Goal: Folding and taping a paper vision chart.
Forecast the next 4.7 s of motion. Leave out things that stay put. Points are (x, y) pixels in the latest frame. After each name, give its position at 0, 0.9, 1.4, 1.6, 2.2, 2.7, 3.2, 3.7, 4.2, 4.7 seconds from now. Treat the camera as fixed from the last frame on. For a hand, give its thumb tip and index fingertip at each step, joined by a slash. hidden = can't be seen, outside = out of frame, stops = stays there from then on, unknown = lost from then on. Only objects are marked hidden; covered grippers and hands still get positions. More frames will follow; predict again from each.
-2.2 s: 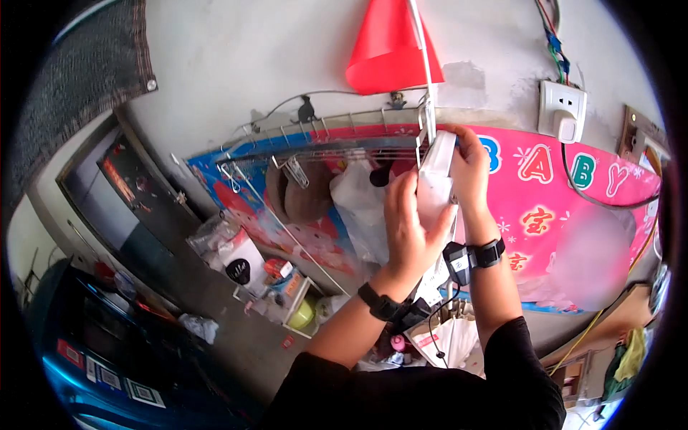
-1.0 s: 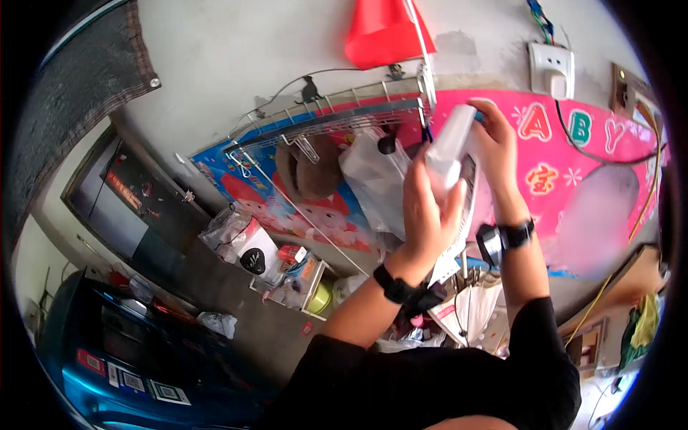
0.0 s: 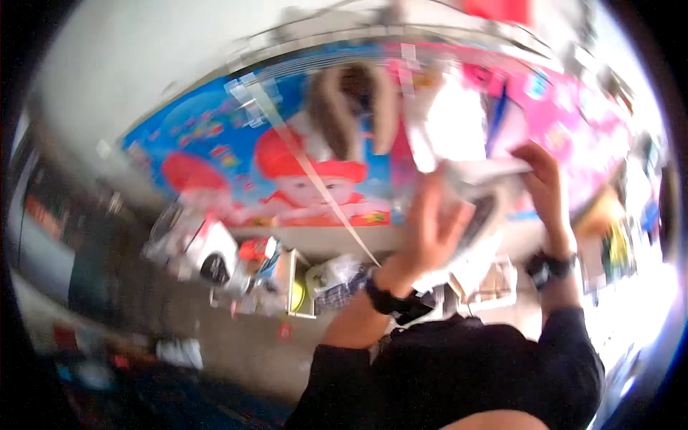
white and teal paper vision chart: (478, 215) (566, 262) (616, 307) (622, 310) (651, 270) (661, 254) (662, 237) (660, 233) (660, 247) (639, 264)
left hand: (467, 208)/(442, 160) (571, 203)/(574, 193) (630, 274)/(632, 267) (636, 283)/(640, 275) (655, 244)/(653, 236) unknown
right hand: (520, 169)/(511, 149) (589, 268)/(598, 250) (625, 313)/(627, 311) (631, 317)/(630, 320) unknown

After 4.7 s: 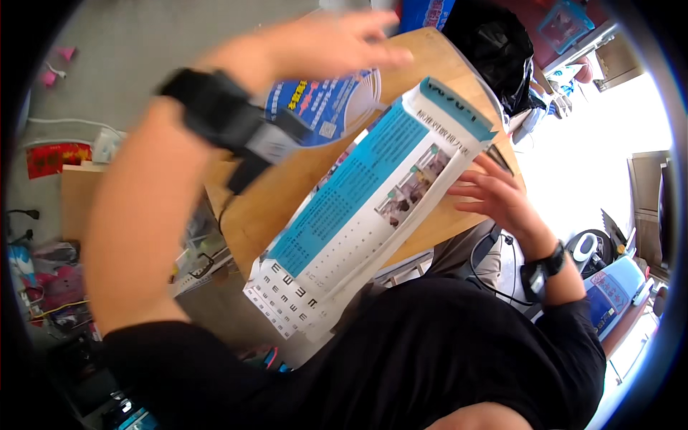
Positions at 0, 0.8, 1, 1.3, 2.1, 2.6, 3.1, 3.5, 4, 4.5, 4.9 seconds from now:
white and teal paper vision chart: (360, 210) (325, 211) (333, 184) (335, 181) (336, 178) (339, 187) (339, 200) (335, 206) (342, 206) stops
left hand: (397, 55)/(386, 24) (325, 284)/(321, 270) (297, 266)/(300, 246) (311, 261)/(303, 242) (314, 244)/(313, 203) (314, 246)/(316, 208) (334, 270)/(340, 245) (316, 279)/(329, 255) (307, 284)/(319, 263) (301, 283)/(314, 263) (304, 287)/(308, 265)
right hand: (478, 173)/(463, 150) (398, 208)/(390, 207) (380, 211)/(375, 207) (356, 211)/(367, 190) (373, 207)/(345, 171) (375, 229)/(356, 208) (384, 232)/(360, 222) (397, 225)/(364, 219) (452, 212)/(424, 192) (453, 214)/(446, 182) (445, 218)/(457, 179)

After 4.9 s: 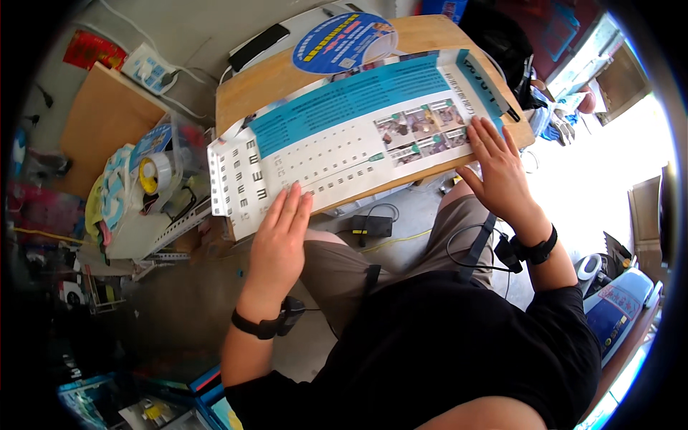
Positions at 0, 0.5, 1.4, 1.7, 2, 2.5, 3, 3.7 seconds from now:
clear tape roll with yellow core: (155, 173) (155, 173) (155, 173) (155, 173) (155, 173) (155, 173) (155, 173) (142, 194)
left hand: (294, 223)/(305, 194) (345, 217)/(329, 177) (337, 221)/(323, 179) (341, 219)/(321, 180) (340, 219)/(322, 179) (339, 217)/(310, 174) (162, 197)/(147, 188) (135, 205)/(131, 202)
right hand: (461, 163)/(472, 122) (351, 226)/(345, 172) (455, 150)/(469, 111) (463, 141)/(476, 108) (433, 163)/(439, 120) (402, 186)/(396, 139) (448, 158)/(435, 140) (426, 179)/(418, 170)

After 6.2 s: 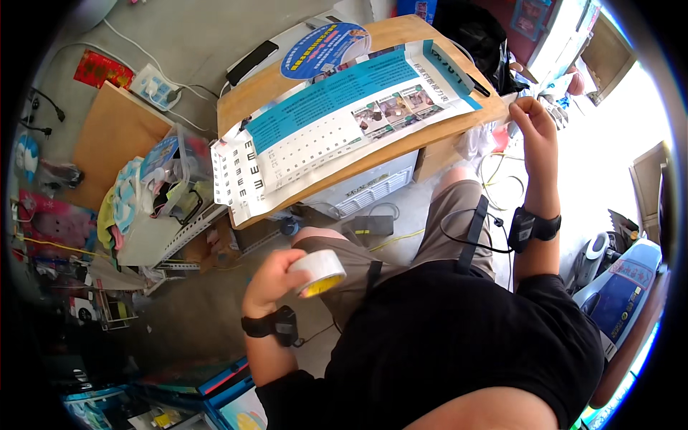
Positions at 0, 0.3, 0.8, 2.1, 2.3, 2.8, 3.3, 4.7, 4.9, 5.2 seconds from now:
clear tape roll with yellow core: (317, 273) (311, 264) (299, 273) (252, 369) (252, 368) (209, 337) (132, 175) (163, 176) stops
strip of clear tape: (425, 185) (425, 187) (428, 188) (544, 344) (546, 344) (575, 340) (558, 312) (441, 185) (372, 161) (329, 104)
left hand: (315, 266)/(314, 265) (318, 262)/(311, 261) (291, 278)/(296, 269) outside/(284, 411) (318, 425)/(272, 397) (207, 377)/(184, 369) (139, 165)/(120, 164) (244, 267)/(263, 229) (162, 246)/(175, 231) (140, 198)/(150, 184)
right hand: (510, 105)/(510, 107) (520, 109)/(519, 110) (543, 101)/(539, 98) (627, 159)/(624, 137) (628, 161)/(625, 140) (629, 159)/(627, 137) (633, 164)/(632, 142) (599, 139)/(594, 122) (544, 105)/(529, 84) (469, 60)/(454, 54)

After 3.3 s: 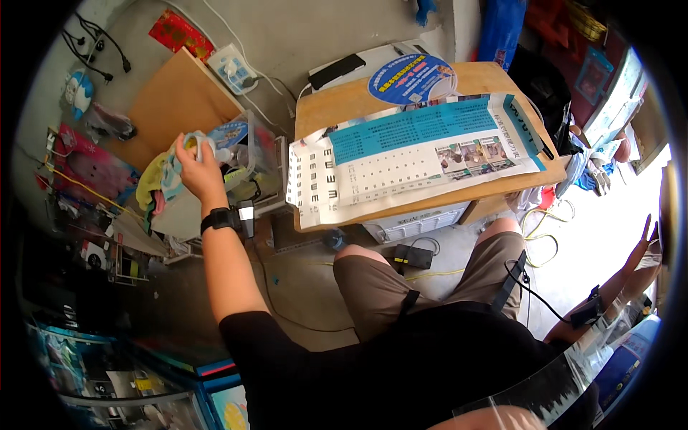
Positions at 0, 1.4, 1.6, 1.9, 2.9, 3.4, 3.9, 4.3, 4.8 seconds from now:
clear tape roll with yellow core: (195, 148) (227, 159) stops
strip of clear tape: (564, 371) (500, 235) (460, 203) (429, 140) (423, 181) (426, 186) stops
left hand: (204, 140)/(184, 134) (349, 278)/(363, 245) (242, 234)/(260, 222) (215, 175)/(230, 165) (293, 183)/(299, 188) (300, 187)/(308, 184) (299, 187)/(306, 185) (299, 190)/(306, 187) (301, 193)/(306, 188)
right hand: (658, 240)/(661, 219) (634, 212)/(633, 195) (596, 176)/(587, 154) (542, 123)/(531, 114) (524, 142)/(518, 140) (515, 155)/(518, 156) (513, 159)/(518, 157) stops

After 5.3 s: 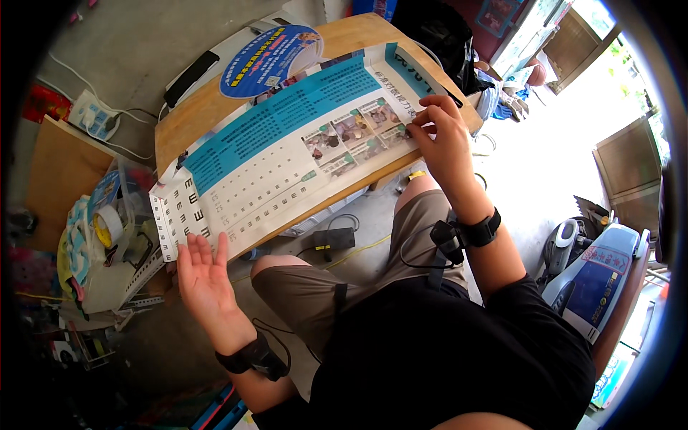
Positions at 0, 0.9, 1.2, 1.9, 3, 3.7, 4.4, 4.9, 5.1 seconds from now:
right hand: (411, 123)/(418, 119) (413, 126)/(419, 121) (412, 127)/(420, 120) (414, 126)/(431, 109) (392, 181)/(395, 128) (377, 193)/(374, 132) (373, 199)/(353, 147) (360, 207)/(345, 154) (357, 210)/(340, 157)

